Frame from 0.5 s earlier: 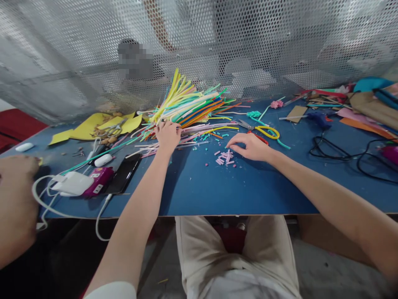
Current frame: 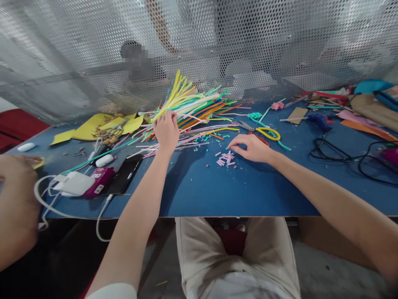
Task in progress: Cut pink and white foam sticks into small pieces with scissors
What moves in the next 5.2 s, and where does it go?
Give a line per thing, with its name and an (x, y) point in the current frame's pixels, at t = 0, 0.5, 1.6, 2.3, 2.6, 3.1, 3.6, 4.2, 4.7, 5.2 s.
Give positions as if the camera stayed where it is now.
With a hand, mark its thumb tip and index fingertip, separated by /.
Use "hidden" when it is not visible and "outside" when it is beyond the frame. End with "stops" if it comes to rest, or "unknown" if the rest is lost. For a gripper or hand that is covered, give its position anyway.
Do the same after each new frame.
long pale pink stick: (185, 115) (208, 119) (209, 123) (208, 117) (201, 106) (204, 113) (221, 74) (259, 108) (257, 89) (219, 91)
left hand: (177, 118)/(177, 117) (201, 123)/(203, 122) (201, 126)/(204, 125) (206, 126)/(210, 123) (226, 146)/(221, 147) (230, 158)/(225, 158) (223, 147)/(223, 151) (229, 148)/(232, 153) (227, 140)/(228, 140) (226, 138)/(227, 136)
right hand: (233, 148)/(228, 150) (239, 135)/(236, 124) (238, 136)/(236, 137) (239, 138)/(238, 141) (239, 133)/(240, 134) (240, 128)/(239, 125) (243, 125)/(242, 125) (242, 126)/(246, 131) (236, 134)/(237, 133) (230, 142)/(230, 142)

